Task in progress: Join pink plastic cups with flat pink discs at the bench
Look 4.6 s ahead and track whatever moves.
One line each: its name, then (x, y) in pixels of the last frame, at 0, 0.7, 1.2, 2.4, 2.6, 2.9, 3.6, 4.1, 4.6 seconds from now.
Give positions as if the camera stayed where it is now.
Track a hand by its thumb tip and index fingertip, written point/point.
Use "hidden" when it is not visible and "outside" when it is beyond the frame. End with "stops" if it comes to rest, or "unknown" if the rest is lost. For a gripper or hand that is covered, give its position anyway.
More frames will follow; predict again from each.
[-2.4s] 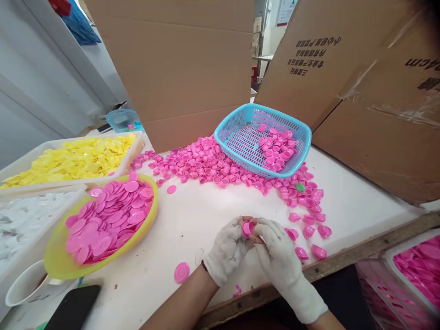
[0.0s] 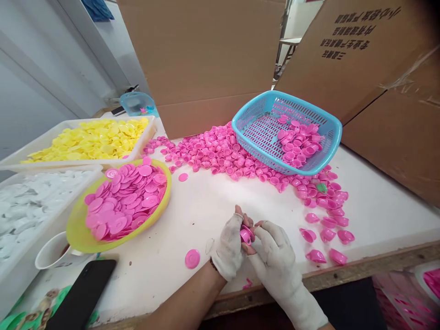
flat pink disc: (246, 236) (236, 236) (239, 240) (262, 246) (266, 251) (267, 249) (271, 244) (273, 242) (323, 135)
small pink cup: (246, 236) (236, 238) (239, 241) (261, 248) (264, 253) (265, 251) (266, 245) (267, 242) (320, 136)
left hand: (239, 206)/(248, 226) (228, 207)/(236, 228) (224, 206)/(240, 228) (258, 224)/(258, 224) (243, 206)/(246, 205) (208, 192)/(218, 190) (212, 192)/(222, 192) (257, 219)/(260, 224) (210, 239)/(208, 228)
right hand: (249, 242)/(250, 229) (249, 248)/(239, 231) (248, 239)/(241, 237) (276, 251)/(265, 253) (276, 239)/(264, 220) (235, 233)/(229, 213) (242, 235)/(240, 207) (276, 249)/(272, 222) (318, 170)/(350, 127)

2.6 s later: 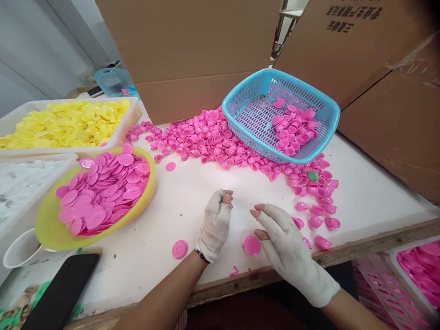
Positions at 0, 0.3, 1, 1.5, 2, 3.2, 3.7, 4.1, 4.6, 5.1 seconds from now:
flat pink disc: (252, 244) (253, 242) (257, 237) (260, 234) (321, 118) hidden hidden hidden hidden hidden
small pink cup: (250, 247) (251, 244) (253, 238) (254, 234) (318, 119) hidden hidden hidden hidden hidden
flat pink disc: (180, 248) (180, 248) (180, 248) (180, 248) hidden (233, 242) (243, 242) (245, 238) (249, 241) (251, 227)
small pink cup: (315, 222) (315, 222) (315, 222) (315, 222) (315, 222) (249, 242) (248, 245) (245, 241) (248, 242) (250, 228)
left hand: (231, 198)/(234, 196) (193, 183)/(204, 181) (197, 184)/(209, 184) (244, 212)/(248, 216) (196, 232)/(195, 220) (233, 240)/(228, 238) (244, 240)/(245, 240) (251, 257)/(247, 234) (243, 246)/(253, 238) (249, 246)/(256, 235)
right hand: (263, 231)/(252, 213) (223, 225)/(217, 205) (229, 226)/(228, 199) (263, 241)/(260, 214) (311, 159)/(352, 109) (254, 243)/(246, 243) (251, 243)/(251, 245) (255, 244)/(255, 252) (252, 239)/(246, 234) (267, 224)/(254, 211)

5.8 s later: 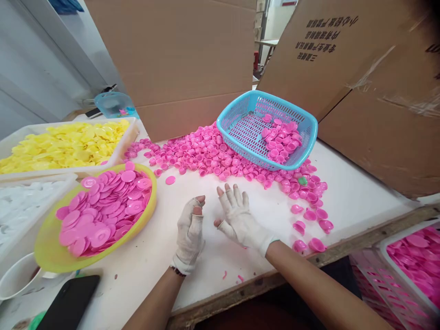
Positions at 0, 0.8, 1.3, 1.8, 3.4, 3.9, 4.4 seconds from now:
flat pink disc: (249, 236) (246, 242) (256, 252) (250, 251) hidden hidden hidden
small pink cup: (250, 238) (246, 245) (256, 246) (249, 244) hidden hidden hidden
flat pink disc: (170, 180) (170, 180) (170, 180) (170, 180) (170, 180) (192, 190) (212, 200)
small pink cup: (299, 227) (299, 227) (299, 227) (299, 227) hidden (246, 233) (246, 233)
left hand: (198, 205)/(204, 198) (217, 210)/(220, 206) (249, 246)/(253, 242) (249, 256)/(250, 246) unknown
right hand: (212, 220)/(218, 188) (249, 248)/(240, 240) (257, 249)/(251, 237) (259, 247)/(243, 245) (269, 238)/(257, 230) (267, 238)/(253, 224) (280, 224)/(272, 213)

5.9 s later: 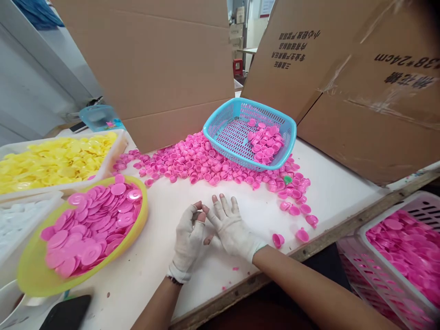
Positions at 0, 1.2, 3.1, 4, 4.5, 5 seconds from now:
flat pink disc: hidden hidden (158, 217) (245, 229) (252, 233) (253, 233)
left hand: (203, 212)/(201, 204) (240, 256)/(242, 237) (155, 217)/(157, 213) (243, 228)/(243, 226) (250, 232)/(249, 229) (254, 237)/(252, 236)
right hand: (205, 241)/(203, 208) (245, 244)/(240, 232) unknown

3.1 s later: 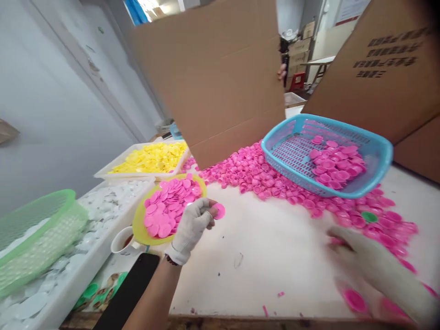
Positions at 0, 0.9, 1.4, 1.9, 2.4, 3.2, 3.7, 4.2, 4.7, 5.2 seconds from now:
flat pink disc: (218, 211) (299, 255) (307, 264) (307, 266) hidden hidden (310, 269) (313, 264) (310, 266) (309, 272)
small pink cup: hidden (301, 262) (307, 269) (307, 273) hidden hidden (303, 270) (306, 265) (308, 275) (308, 281)
left hand: (216, 210)/(216, 207) (301, 250)/(299, 249) (307, 259)/(305, 256) (311, 267)/(308, 266) (271, 226)/(269, 222) (271, 223)/(271, 223) (302, 260)/(305, 260) (303, 270)/(307, 259) (304, 278)/(313, 263) (299, 271)/(307, 261)

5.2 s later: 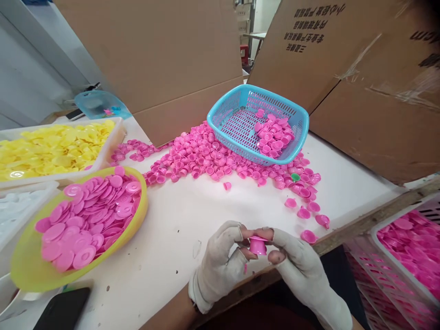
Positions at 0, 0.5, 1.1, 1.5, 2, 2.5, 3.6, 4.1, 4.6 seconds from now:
flat pink disc: (258, 239) (247, 232) (243, 131) stops
small pink cup: (258, 247) (248, 237) (243, 131) stops
small pink cup: (290, 204) (290, 204) (289, 207) (254, 229) (256, 228) (256, 228) hidden (253, 224) (266, 167)
flat pink disc: hidden hidden hidden hidden (117, 173) (261, 220) hidden (259, 224) (271, 169)
left hand: (249, 249)/(255, 239) (249, 237)/(247, 234) (216, 213)/(217, 204) (124, 184)/(126, 186) (130, 185)/(131, 185) (249, 222)/(250, 213) (222, 202)/(221, 194) (249, 220)/(249, 216) (242, 216)/(242, 210)
right hand: (268, 249)/(258, 234) (254, 239)/(252, 241) (291, 206)/(287, 207) (255, 224)/(255, 228) (255, 210)/(255, 217) (262, 219)/(261, 219) (228, 215)/(227, 188) (261, 236)/(252, 217) (270, 182)/(273, 159)

